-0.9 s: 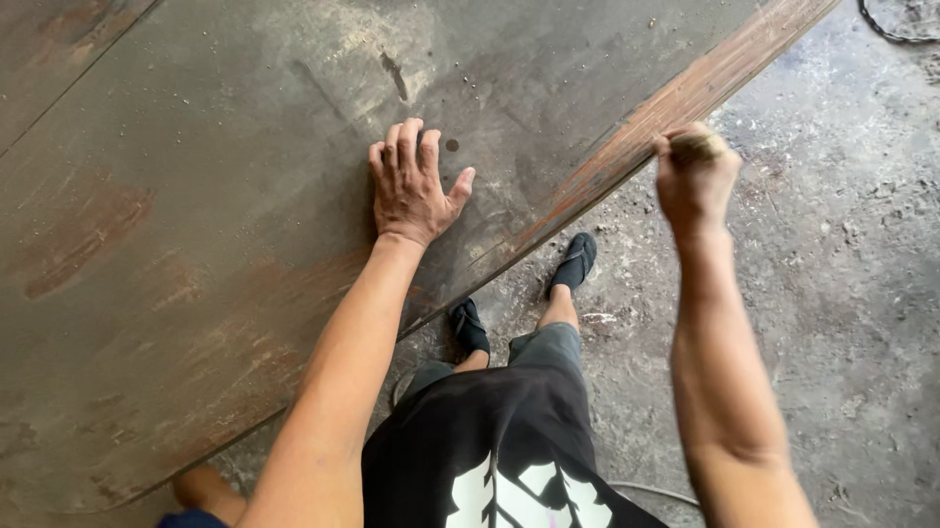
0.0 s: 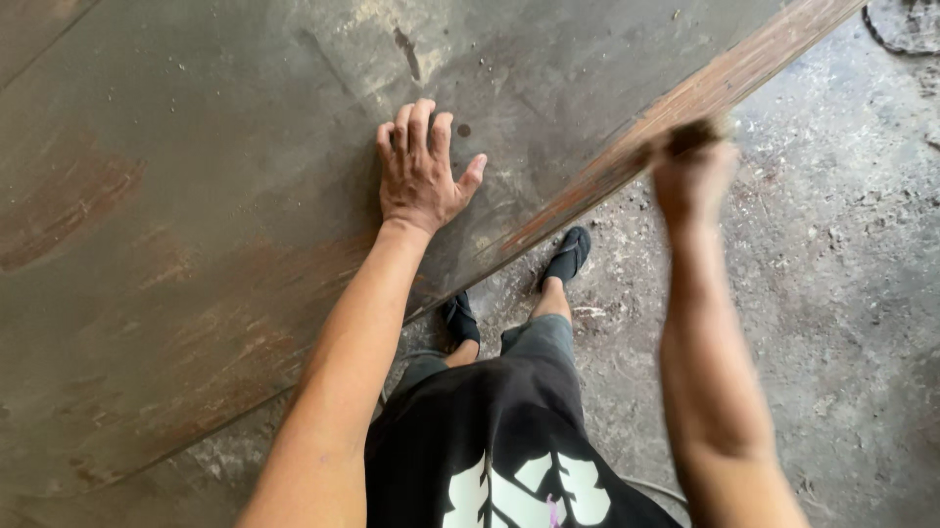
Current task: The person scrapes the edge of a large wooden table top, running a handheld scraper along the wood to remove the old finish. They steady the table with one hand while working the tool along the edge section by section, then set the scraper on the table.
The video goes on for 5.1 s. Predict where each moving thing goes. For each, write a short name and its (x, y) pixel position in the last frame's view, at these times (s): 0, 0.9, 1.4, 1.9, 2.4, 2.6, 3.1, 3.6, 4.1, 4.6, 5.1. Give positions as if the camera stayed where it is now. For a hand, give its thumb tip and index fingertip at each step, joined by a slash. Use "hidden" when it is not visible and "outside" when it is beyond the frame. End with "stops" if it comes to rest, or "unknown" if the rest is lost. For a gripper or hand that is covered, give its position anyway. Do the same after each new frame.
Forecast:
wooden-handled scraper: (693, 136) (659, 140) (559, 204) (527, 230) (711, 142) (520, 293) (692, 288) (760, 240) (801, 202) (931, 191) outside
left hand: (479, 158)/(446, 119) (479, 157)/(447, 120) (480, 159)/(446, 118) (478, 159)/(445, 116) (476, 154)/(443, 116) (473, 156)/(442, 118) (518, 221)/(510, 199) (643, 247)/(649, 233) (626, 210)/(617, 208) (701, 126)/(699, 98) outside
right hand: (648, 130)/(633, 163) (627, 127)/(612, 149) (583, 178)/(564, 191) (562, 193)/(547, 178) (647, 149)/(639, 165) (517, 263)/(517, 257) (666, 256)/(673, 253) (727, 222)/(736, 216) (757, 189)/(763, 184) (879, 166)/(884, 154) outside

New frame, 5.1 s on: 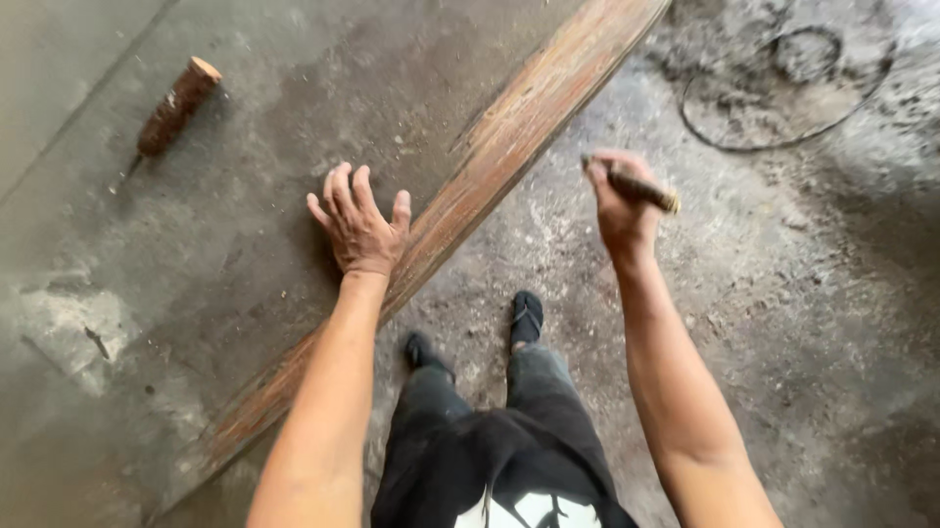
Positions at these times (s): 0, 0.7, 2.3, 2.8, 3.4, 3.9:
wooden-handled scraper: (636, 186) (591, 182) outside outside outside (482, 114)
left hand: (406, 192)/(363, 165) (398, 209)/(357, 179) (412, 204)/(372, 177) (408, 205)/(373, 178) (401, 208)/(371, 182) (382, 202)/(361, 178)
right hand: (593, 161)/(597, 154) (566, 140)/(570, 154) outside (572, 7)/(563, 29) (528, 63)/(534, 82) (504, 93)/(495, 105)

